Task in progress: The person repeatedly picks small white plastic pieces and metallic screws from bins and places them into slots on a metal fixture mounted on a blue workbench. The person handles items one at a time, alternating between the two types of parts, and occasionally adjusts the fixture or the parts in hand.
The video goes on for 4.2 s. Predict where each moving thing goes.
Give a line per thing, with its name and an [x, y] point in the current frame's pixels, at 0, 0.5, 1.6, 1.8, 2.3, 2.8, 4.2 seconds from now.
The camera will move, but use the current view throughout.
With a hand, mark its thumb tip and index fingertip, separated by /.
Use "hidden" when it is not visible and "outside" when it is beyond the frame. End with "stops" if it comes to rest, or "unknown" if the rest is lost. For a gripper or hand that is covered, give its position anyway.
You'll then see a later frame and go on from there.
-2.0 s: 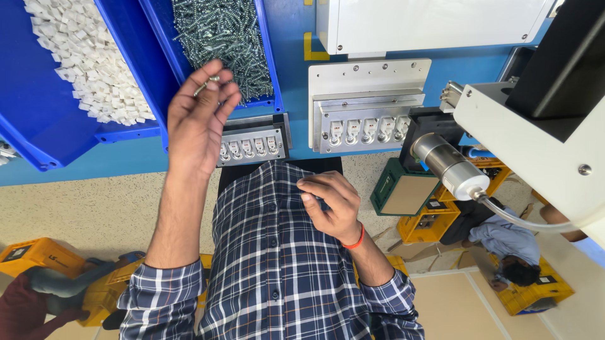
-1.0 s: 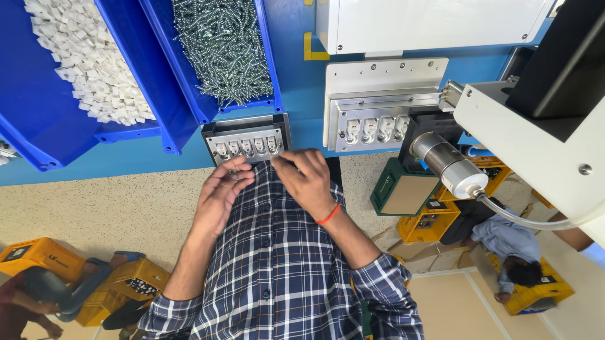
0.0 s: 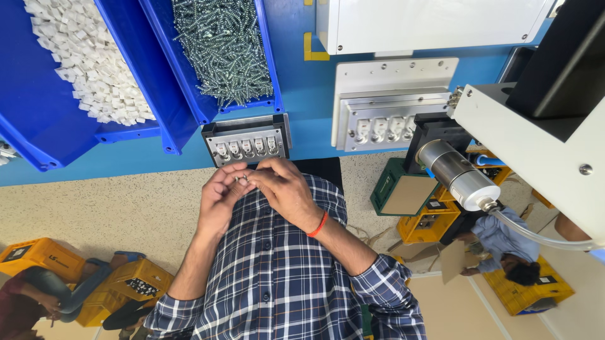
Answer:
small bunch of metal screws: [240, 178] [214, 178] hidden hidden hidden [234, 176] [232, 176]
left hand: [244, 182]/[245, 165] [221, 173]/[219, 161] [239, 178]/[250, 161] [241, 178]/[246, 153] [244, 180]/[252, 150] [236, 176]/[235, 163] [238, 179]/[242, 165]
right hand: [252, 183]/[250, 176] [266, 159]/[263, 150] [264, 156]/[264, 149] [265, 155]/[265, 148] [266, 155]/[268, 148] [256, 156]/[260, 150] [249, 181]/[252, 174]

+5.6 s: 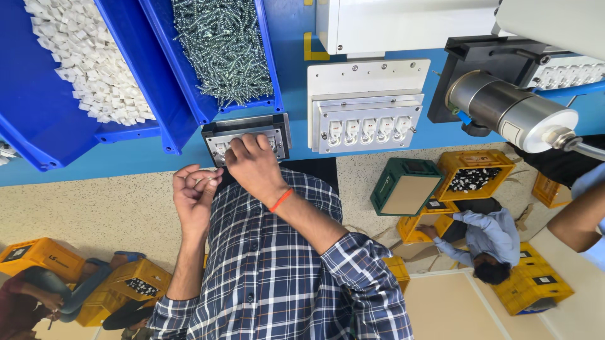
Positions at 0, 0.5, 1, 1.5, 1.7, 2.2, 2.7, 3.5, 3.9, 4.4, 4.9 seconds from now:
handful of small white plastic pieces: hidden hidden hidden [97, 83] [89, 77] [206, 197] [213, 189] [228, 182] [227, 178] [231, 175] [231, 171]
small white plastic piece: hidden hidden hidden hidden hidden hidden [272, 164] [272, 143] stops
left hand: [214, 180]/[197, 165] [203, 176]/[190, 164] [157, 119]/[135, 101] [78, 65]/[91, 70] [81, 71]/[84, 80] [217, 195]/[223, 199] [208, 178]/[218, 174] [225, 179]/[234, 169] [232, 178]/[235, 169] [240, 177]/[240, 168] [241, 171]/[245, 167]
right hand: [235, 159]/[236, 154] [231, 173]/[227, 166] [218, 162]/[224, 153] [249, 190]/[269, 186] [251, 190]/[268, 184] [221, 214]/[213, 192] [274, 163]/[272, 157] [273, 149]/[272, 142] [271, 147]/[271, 142] [271, 148]/[272, 142] [261, 171]/[258, 164]

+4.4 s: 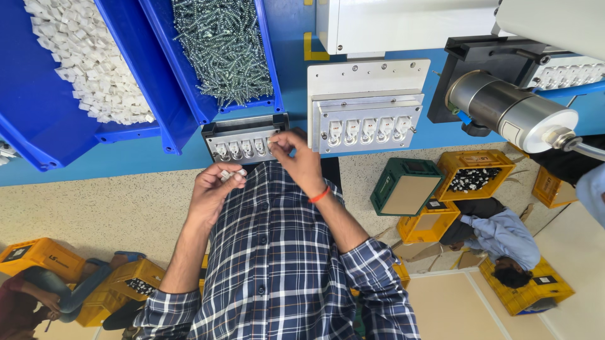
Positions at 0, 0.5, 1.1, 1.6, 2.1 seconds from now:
small white plastic piece: hidden [257, 168] [258, 145] [257, 144] hidden
left hand: [239, 177]/[239, 168] [240, 171]/[244, 167] [226, 174]/[233, 167] [233, 178]/[232, 166] [225, 173]/[232, 157]
right hand: [270, 148]/[271, 142] [260, 171]/[257, 164] [259, 149]/[258, 144] [257, 144]/[256, 138] [247, 166]/[243, 158]

